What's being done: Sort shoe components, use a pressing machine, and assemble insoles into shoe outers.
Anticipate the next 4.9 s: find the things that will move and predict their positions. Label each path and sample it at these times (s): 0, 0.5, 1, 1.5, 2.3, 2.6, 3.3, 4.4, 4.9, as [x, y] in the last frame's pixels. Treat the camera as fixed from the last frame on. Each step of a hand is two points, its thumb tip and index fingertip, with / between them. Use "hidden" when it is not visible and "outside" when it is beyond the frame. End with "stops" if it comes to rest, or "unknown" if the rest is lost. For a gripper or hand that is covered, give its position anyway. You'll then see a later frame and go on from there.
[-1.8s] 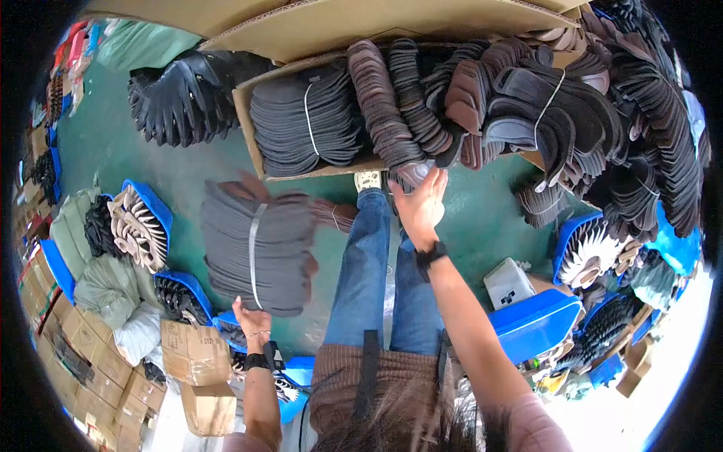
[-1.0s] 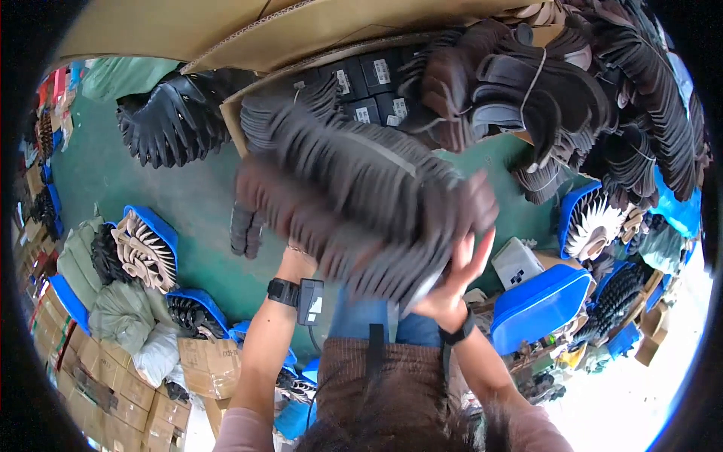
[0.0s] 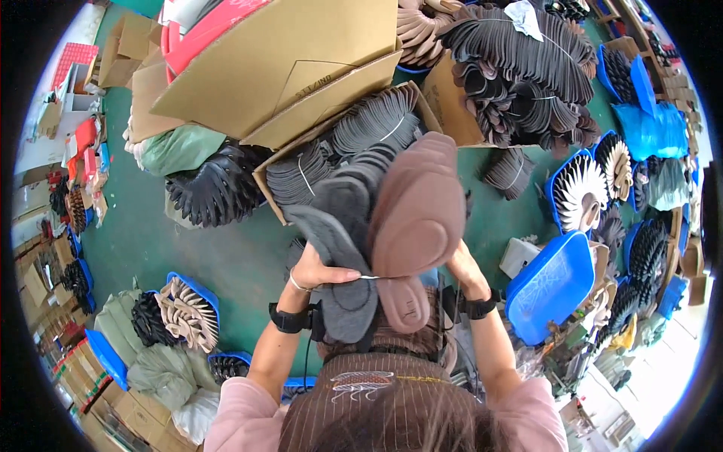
tied double bundle of brown and grey insoles: [382, 237] [409, 216] [419, 237] [384, 283] [335, 291] [330, 282] [329, 248] [329, 248] hidden
large grey insole bundle with white tag: [522, 51] [522, 51] [522, 51] [522, 51] [522, 51] [522, 51] [522, 51] [516, 50] outside
left hand: [352, 277]/[341, 215] [378, 306]/[401, 249] [367, 312]/[416, 317] [367, 315]/[373, 263] [336, 283]/[322, 260] [328, 269]/[322, 245] [338, 241]/[339, 231] [490, 53]/[464, 26] [461, 21]/[448, 24]
right hand: [432, 232]/[432, 206] [428, 243]/[430, 211] [498, 232]/[474, 211] [427, 228]/[400, 240] [396, 116]/[412, 103] [399, 114]/[408, 107] [404, 163]/[408, 151] [573, 101]/[576, 88] [553, 51]/[569, 29]

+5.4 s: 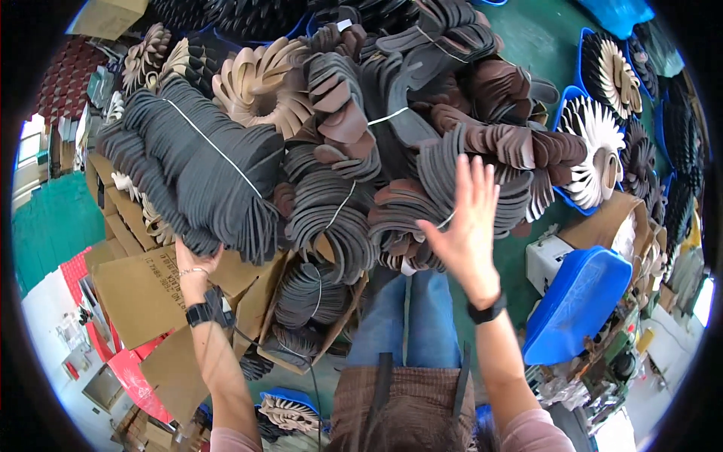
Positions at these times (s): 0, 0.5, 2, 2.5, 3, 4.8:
large grey insole bundle with white tag: [198, 169] [234, 164] [234, 164] [234, 164] [234, 164] hidden
fanned grey and brown insole bundle: [446, 198] [446, 202] [419, 227] [419, 227] [419, 227] hidden
string-tied bundle of brown insoles with grey backs: [441, 40] [441, 40] [441, 40] [441, 40] [437, 33] [530, 442]
left hand: [174, 226]/[200, 230] [253, 199]/[243, 192] [317, 221]/[289, 219] [323, 226]/[290, 224] [327, 248]/[292, 234] [514, 446]/[534, 430]
right hand: [428, 222]/[467, 155] [431, 236]/[480, 170] [442, 176]/[452, 147] [407, 132]/[437, 100] [461, 43]/[481, 30] outside

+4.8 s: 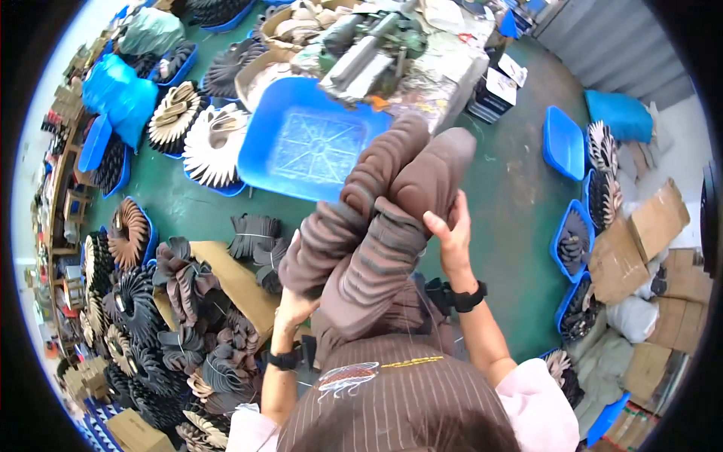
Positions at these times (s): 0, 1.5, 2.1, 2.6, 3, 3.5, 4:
string-tied bundle of brown insoles with grey backs: [378, 226] [403, 207] [439, 172] [451, 63] [455, 66] stops
left hand: [329, 289]/[314, 257] [431, 218]/[404, 238] [471, 181]/[448, 203] [465, 86]/[444, 95] [480, 63]/[445, 50] [469, 76]/[448, 63] [467, 74]/[452, 63]
right hand: [423, 219]/[441, 185] [387, 120]/[385, 112] [409, 102]/[402, 104] [456, 54]/[457, 36] [447, 62]/[452, 47] [451, 65]/[455, 48] [454, 63]/[456, 47]

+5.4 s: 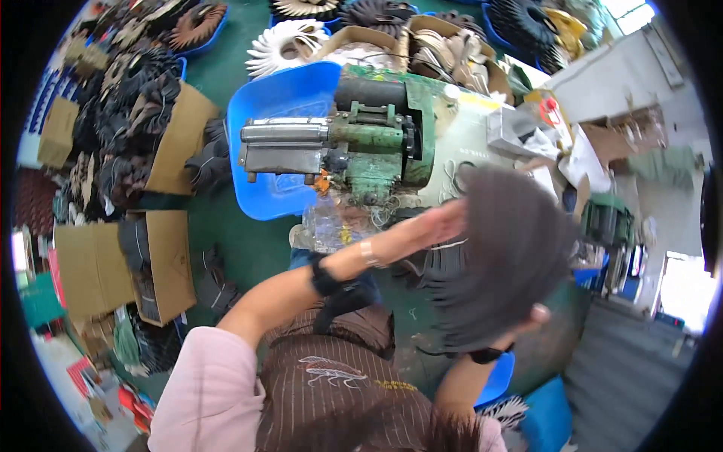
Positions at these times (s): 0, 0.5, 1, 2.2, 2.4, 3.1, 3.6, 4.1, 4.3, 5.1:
thick loose stack of brown insoles: [508, 254] [238, 184] [202, 170] [206, 175] [200, 174] [210, 192] [216, 183] [209, 184] [209, 182] [227, 188]
brown insole: hidden hidden [229, 167] [267, 90] [267, 90] hidden hidden hidden hidden hidden
brown insole: hidden hidden hidden [243, 181] [249, 178] [300, 112] hidden hidden hidden hidden
brown insole: hidden hidden hidden hidden hidden [284, 192] [273, 108] hidden hidden hidden
brown insole: hidden hidden hidden hidden hidden hidden [242, 187] [300, 162] [292, 194] [289, 110]
left hand: [444, 218]/[466, 207] [256, 239]/[241, 177] [194, 181]/[213, 163] [224, 201]/[229, 180] [229, 201]/[230, 180] [204, 213]/[227, 188] [238, 215]/[241, 190] [210, 197]/[229, 184] [208, 203]/[228, 187] [234, 211]/[249, 193]
right hand: [539, 310]/[521, 257] [239, 245]/[276, 193] [258, 210]/[283, 184] [227, 206]/[250, 181] [240, 202]/[263, 171] [295, 208]/[307, 195] [244, 208]/[262, 190] [301, 185]/[312, 169] [300, 205]/[312, 192] [282, 199]/[289, 197]

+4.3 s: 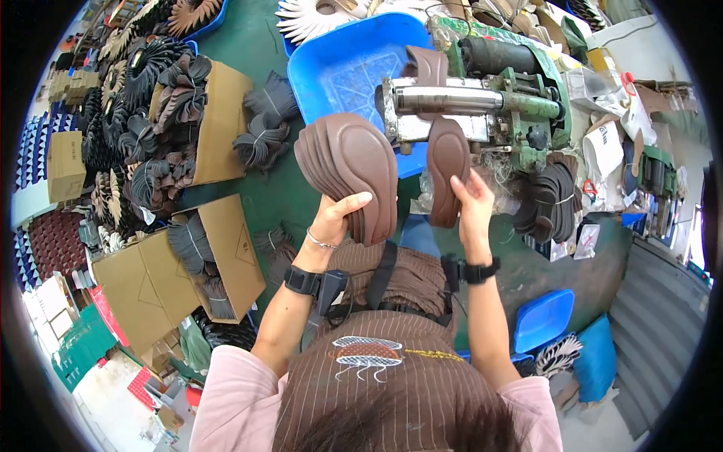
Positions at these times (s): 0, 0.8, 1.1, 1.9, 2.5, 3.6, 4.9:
thick loose stack of brown insoles: [348, 169] [369, 171] [373, 172] [379, 172] [372, 172] hidden hidden
brown insole: [448, 167] [430, 71] hidden hidden hidden hidden hidden
brown insole: hidden [435, 169] [438, 100] hidden hidden hidden hidden
brown insole: hidden hidden hidden [394, 171] [443, 147] hidden hidden
left hand: [363, 197]/[370, 170] [396, 199]/[396, 173] [397, 195]/[391, 167] [392, 190]/[390, 165] [382, 173]/[392, 162] [542, 230]/[562, 195] [547, 219]/[554, 191]
right hand: [453, 177]/[458, 161] [442, 175]/[445, 171] [415, 185]/[415, 177] [420, 170]/[420, 166] [448, 151]/[451, 149] [563, 189]/[570, 178] [585, 174]/[590, 163]

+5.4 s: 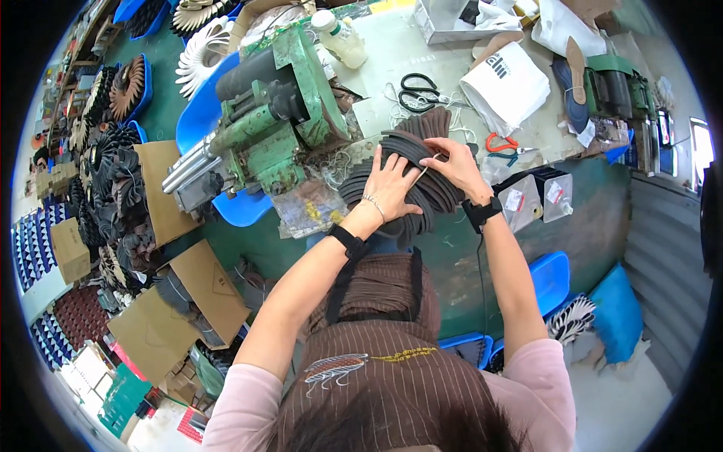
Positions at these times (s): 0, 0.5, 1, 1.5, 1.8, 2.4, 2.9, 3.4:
string-tied bundle of brown insoles with grey backs: [404, 175] [405, 177] [402, 179] [414, 181] [393, 191] stops
thin stack of brown insoles with dark backs: hidden hidden [407, 137] [525, 88] [385, 156] [170, 241] [155, 255] [177, 235]
brown insole: hidden hidden hidden hidden hidden [148, 255] [192, 208] [164, 175]
left hand: [417, 211]/[418, 170] [420, 208]/[415, 152] [423, 205]/[419, 161] [422, 214]/[435, 178] [404, 247]/[353, 124] [169, 264]/[167, 228] [143, 246]/[155, 226] [176, 243]/[184, 232]
right hand: [423, 161]/[429, 141] [423, 156]/[425, 142] [422, 151]/[425, 139] [549, 92]/[535, 96] [401, 189]/[406, 149] [195, 261]/[196, 242] [220, 212]/[224, 198] [195, 250]/[198, 245]

